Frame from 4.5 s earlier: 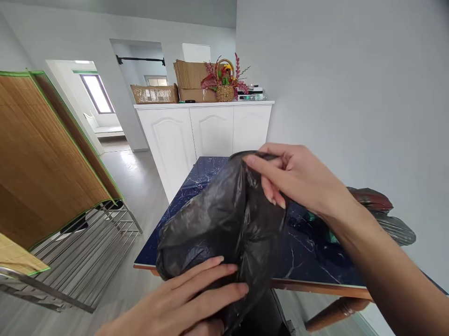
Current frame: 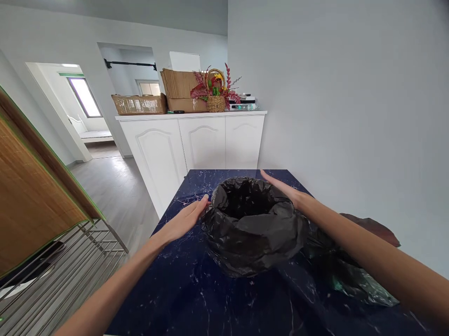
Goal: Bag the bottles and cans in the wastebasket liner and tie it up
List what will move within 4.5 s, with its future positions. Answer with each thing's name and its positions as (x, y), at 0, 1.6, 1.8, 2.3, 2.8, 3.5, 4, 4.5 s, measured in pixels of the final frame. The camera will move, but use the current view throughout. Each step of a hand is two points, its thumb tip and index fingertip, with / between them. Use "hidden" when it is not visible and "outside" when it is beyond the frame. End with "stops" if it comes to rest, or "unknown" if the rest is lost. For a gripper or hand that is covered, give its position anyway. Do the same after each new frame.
black wastebasket liner: (253, 226) (296, 183) (307, 183) (312, 185) stops
mauve plastic wastebasket: (253, 233) (296, 192) (306, 192) (310, 194) stops
left hand: (207, 199)/(216, 205) (199, 251)/(197, 233) (199, 251)/(197, 233) (201, 264)/(202, 243) (198, 270)/(199, 246) stops
right hand: (259, 174)/(246, 174) (299, 181)/(302, 178) (310, 181)/(314, 178) (260, 259)/(256, 252) (260, 271)/(255, 269) (260, 271)/(254, 272) stops

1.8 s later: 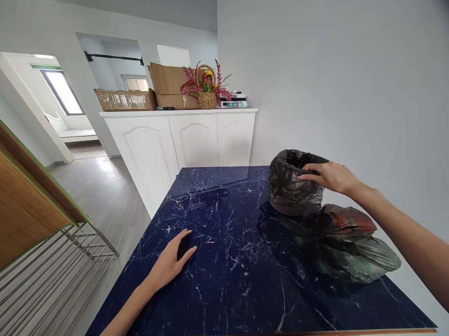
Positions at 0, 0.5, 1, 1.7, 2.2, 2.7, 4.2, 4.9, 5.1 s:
black plastic bag: (340, 243) (340, 243) (340, 243) (340, 243) (340, 243) (340, 243) (337, 247) (251, 272) (248, 271)
left hand: (193, 248)/(191, 231) (196, 261)/(196, 240) (193, 266)/(193, 243) (192, 266)/(193, 244) (192, 266)/(193, 244) (192, 266)/(193, 244) (191, 268)/(192, 247) (218, 267)/(217, 256) (213, 264)/(210, 269)
right hand: (299, 174)/(302, 172) (253, 251)/(250, 244) (253, 263)/(248, 262) (253, 263)/(248, 264) (253, 262)/(248, 265) (253, 263)/(249, 266) (323, 251)/(322, 246) (223, 258)/(220, 258) (225, 263)/(222, 253)

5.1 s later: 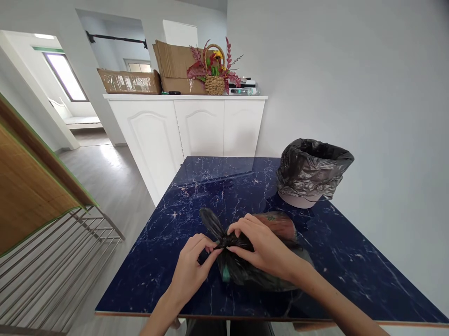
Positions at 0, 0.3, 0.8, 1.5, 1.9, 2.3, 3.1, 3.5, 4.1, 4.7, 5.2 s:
black plastic bag: (261, 254) (254, 260) (253, 250) (247, 253) (252, 256) (261, 259) (249, 259) (242, 253) (235, 255) (248, 256) (244, 251)
clear bottle with teal cap: hidden hidden hidden hidden (239, 291) (239, 291) (202, 250) (162, 196) stops
clear bottle with teal cap: hidden hidden hidden hidden hidden (255, 252) (255, 252) (245, 241) (239, 234) (246, 236) (227, 238)
left hand: (219, 248)/(216, 253) (206, 242)/(204, 249) (202, 231)/(203, 234) (210, 265)/(214, 268) (208, 275)/(196, 296) (222, 302)/(213, 281) (169, 237)/(175, 228) (156, 175)/(151, 172) (167, 179)/(152, 170) (219, 253)/(214, 248) (201, 229)/(212, 216)
right hand: (232, 247)/(230, 237) (251, 229)/(252, 219) (274, 199)/(271, 193) (252, 280)/(254, 289) (271, 307)/(253, 284) (276, 294)/(250, 262) (267, 267)/(255, 232) (254, 270)/(242, 261) (251, 244)/(243, 226) (268, 246)/(258, 229) (248, 255)/(241, 228)

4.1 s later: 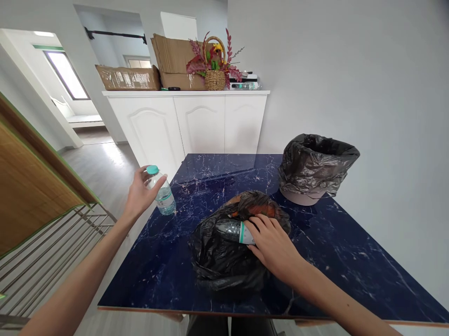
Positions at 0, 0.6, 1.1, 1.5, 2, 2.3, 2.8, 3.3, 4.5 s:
black plastic bag: (235, 252) (248, 253) (242, 252) (242, 252) (241, 243) (238, 243) (244, 236) stops
clear bottle with teal cap: (239, 231) (246, 234) (226, 237) (139, 212) (146, 210) stops
orange soda can: hidden hidden hidden hidden hidden (237, 215) (238, 209) (230, 208) (137, 240)
orange soda can: hidden hidden hidden hidden hidden hidden (257, 215) (263, 219) (202, 276)
left hand: (166, 177)/(151, 167) (219, 250)/(214, 245) (200, 227)/(211, 214) (128, 191)/(133, 187) (144, 192)/(142, 187) (166, 218)/(164, 208) (243, 220)/(240, 202) (229, 220)/(223, 199) (146, 240)/(123, 228)
right hand: (252, 241)/(244, 223) (269, 244)/(258, 227) (248, 253)/(240, 226) (261, 244)/(252, 223) (250, 252)/(230, 234) (263, 238)/(245, 218) (266, 220)/(252, 208) (269, 227)/(256, 211) (197, 311)/(200, 254)

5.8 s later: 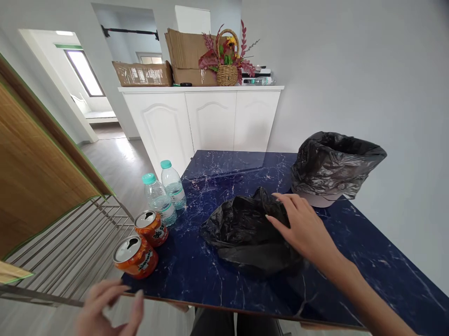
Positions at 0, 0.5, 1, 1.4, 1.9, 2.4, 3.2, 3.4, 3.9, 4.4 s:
black plastic bag: (251, 233) (267, 240) (263, 242) (268, 217) (260, 245) (267, 248) (267, 253) (265, 252) (261, 232) (255, 227)
left hand: (139, 290)/(135, 288) (262, 227)/(254, 216) (285, 221)/(282, 225) (196, 176)/(203, 176) (208, 206)/(200, 201) (245, 234)/(236, 210) outside/(269, 270) (226, 300)/(262, 285) (227, 203)/(222, 202) (276, 237)/(277, 215)
right hand: (271, 213)/(271, 197) (296, 202)/(290, 200) (284, 223)/(277, 216) (319, 185)/(310, 181) (298, 211)/(291, 202) (315, 218)/(307, 205) (300, 250)/(289, 226) (308, 264)/(293, 230) (306, 239)/(302, 245) (278, 243)/(271, 219)

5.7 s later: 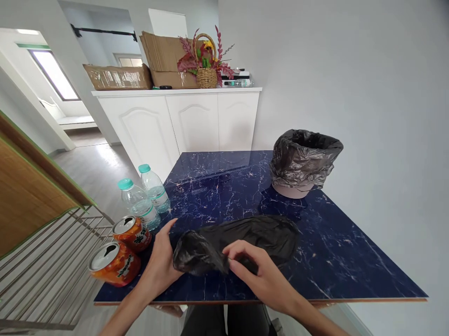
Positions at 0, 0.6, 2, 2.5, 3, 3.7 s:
black plastic bag: (237, 245) (277, 253) (278, 257) (265, 238) (262, 241) (272, 249)
left hand: (190, 253)/(176, 220) (255, 238)/(254, 229) (250, 252)/(252, 253) (244, 224)/(247, 214) (257, 250)/(263, 225) (245, 238)/(249, 223)
right hand: (228, 259)/(231, 267) (291, 243)/(297, 229) (292, 287)/(282, 245) (284, 232)/(281, 225) (267, 252)/(263, 227) (283, 237)/(286, 236)

